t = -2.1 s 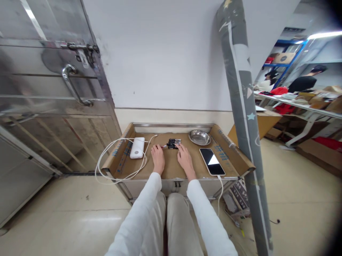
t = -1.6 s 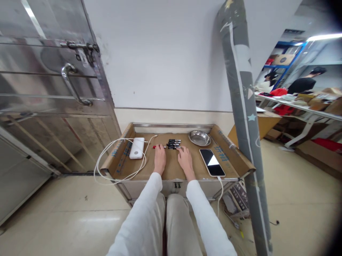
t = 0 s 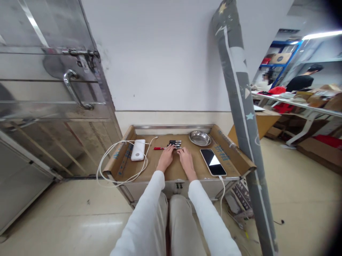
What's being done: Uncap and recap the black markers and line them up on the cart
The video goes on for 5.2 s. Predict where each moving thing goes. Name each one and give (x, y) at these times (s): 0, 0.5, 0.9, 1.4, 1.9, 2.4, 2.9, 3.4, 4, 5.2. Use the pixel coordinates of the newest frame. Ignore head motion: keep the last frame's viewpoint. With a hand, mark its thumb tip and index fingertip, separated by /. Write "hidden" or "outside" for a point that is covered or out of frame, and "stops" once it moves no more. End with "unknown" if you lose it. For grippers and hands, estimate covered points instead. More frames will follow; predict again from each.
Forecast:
black marker: (175, 149) (176, 151) (172, 150) (159, 152) stops
black marker: (174, 146) (174, 146) (174, 146) (174, 146) (174, 146) (174, 146) (175, 146) (177, 155) (174, 149) (157, 153)
left hand: (170, 153)/(177, 149) (174, 154)/(173, 153) (172, 152)/(172, 151) (161, 153)/(162, 151) (169, 151)/(171, 148) (173, 150)/(173, 150) (173, 150)/(174, 150) (179, 155)/(178, 153) (172, 152)/(172, 151) (172, 149)/(173, 149)
right hand: (179, 152)/(178, 152) (183, 152)/(180, 151) (178, 154)/(175, 146) (179, 153)/(175, 148) (180, 151)/(178, 147) (180, 150)/(179, 150) (179, 150)/(176, 151) (183, 148)/(181, 147) (179, 150)/(175, 148) (180, 149)/(178, 146)

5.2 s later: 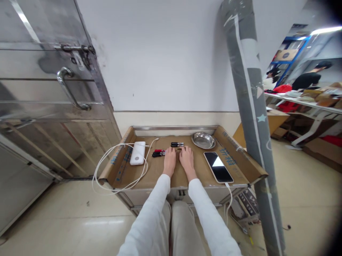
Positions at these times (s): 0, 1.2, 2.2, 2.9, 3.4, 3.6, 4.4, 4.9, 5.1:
black marker: (177, 146) (177, 146) (177, 147) (176, 152) (164, 155) (162, 156) (159, 157) stops
left hand: (174, 152)/(175, 152) (175, 152)/(175, 151) (176, 151)/(178, 150) (175, 155)/(175, 154) (168, 156)/(168, 153) (163, 158)/(164, 155) (173, 156)/(175, 156) (174, 153)/(177, 153) (175, 153)/(177, 153)
right hand: (183, 153)/(181, 149) (187, 152)/(185, 152) (182, 153)/(181, 152) (184, 151)/(182, 150) (178, 155)/(173, 146) (178, 154)/(175, 150) (183, 151)/(181, 146) (182, 151)/(181, 150) (181, 152)/(178, 152)

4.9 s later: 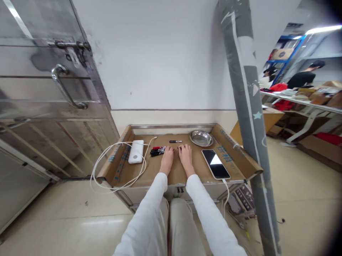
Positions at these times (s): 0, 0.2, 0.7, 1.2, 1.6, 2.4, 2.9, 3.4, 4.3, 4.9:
black marker: (176, 142) (176, 142) (176, 142) (179, 149) (175, 151) (161, 152) (159, 155) (159, 155) (169, 156) (175, 148)
left hand: (172, 151)/(175, 151) (173, 151)/(175, 151) (172, 150)/(176, 147) (179, 151)/(178, 148) (173, 153)/(173, 152) (162, 156)/(162, 153) (174, 159)/(176, 160) (173, 159)/(176, 159) (168, 158)/(169, 156) (173, 148)/(171, 144)
right hand: (180, 149)/(179, 148) (179, 150)/(176, 150) (181, 151)/(177, 151) (186, 149)/(183, 148) (182, 151)/(179, 149) (179, 157)/(177, 151) (181, 159)/(179, 153) (182, 159)/(180, 153) (176, 148)/(172, 151) (180, 148)/(176, 148)

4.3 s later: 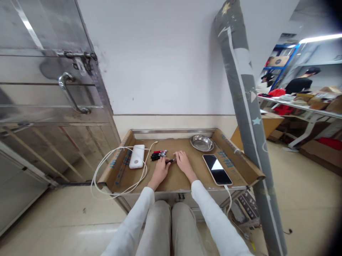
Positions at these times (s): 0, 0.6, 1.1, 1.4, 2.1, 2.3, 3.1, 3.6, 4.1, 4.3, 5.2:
black marker: (158, 159) (158, 159) (158, 159) (158, 159) (158, 159) (158, 159) (158, 159) (158, 159) (157, 159) (159, 159) (174, 156)
black marker: (169, 161) (176, 152) (173, 152) (173, 154) (176, 157) (176, 157) (176, 155) (174, 152) stops
left hand: (169, 163)/(169, 161) (174, 153)/(172, 149) (168, 152)/(168, 150) (171, 156)/(174, 153) (173, 159)/(176, 158) (175, 158)/(176, 159) (171, 156)/(172, 157) (171, 159)/(173, 156) (162, 159)/(162, 156) (163, 159)/(163, 156) (175, 156)/(174, 154)
right hand: (176, 153)/(173, 156) (181, 153)/(177, 152) (183, 152)/(182, 151) (181, 155)/(177, 152) (180, 158)/(176, 158) (180, 158)/(176, 158) (184, 158)/(180, 159) (183, 158)/(180, 156) (184, 158)/(180, 155) (180, 159)/(176, 157) (181, 158)/(177, 155)

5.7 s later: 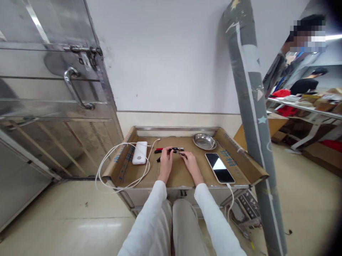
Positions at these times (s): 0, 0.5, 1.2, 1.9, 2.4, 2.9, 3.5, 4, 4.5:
black marker: (159, 160) (159, 160) (159, 160) (159, 160) (159, 160) (159, 160) (161, 156) (177, 152) (177, 152)
left hand: (172, 151)/(172, 149) (166, 150)/(167, 148) (173, 152)/(176, 151) (177, 156)/(178, 156) (174, 153)/(174, 151) (173, 153)/(174, 151) (163, 157)/(163, 155) (174, 156)/(175, 153) (175, 154)/(175, 150)

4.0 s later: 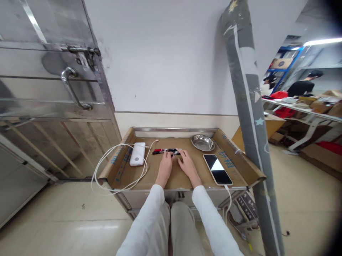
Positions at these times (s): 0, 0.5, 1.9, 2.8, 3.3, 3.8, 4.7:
left hand: (173, 157)/(173, 155) (173, 155)/(173, 152) (168, 155)/(170, 152) (172, 157)/(174, 156) (174, 160)/(173, 159) (173, 158)/(174, 158) (163, 156)/(162, 153)
right hand: (181, 159)/(177, 150) (180, 158)/(176, 151) (180, 157)/(178, 156) (182, 157)/(178, 156) (179, 159)/(175, 157) (184, 160)/(178, 158) (184, 161)/(179, 158)

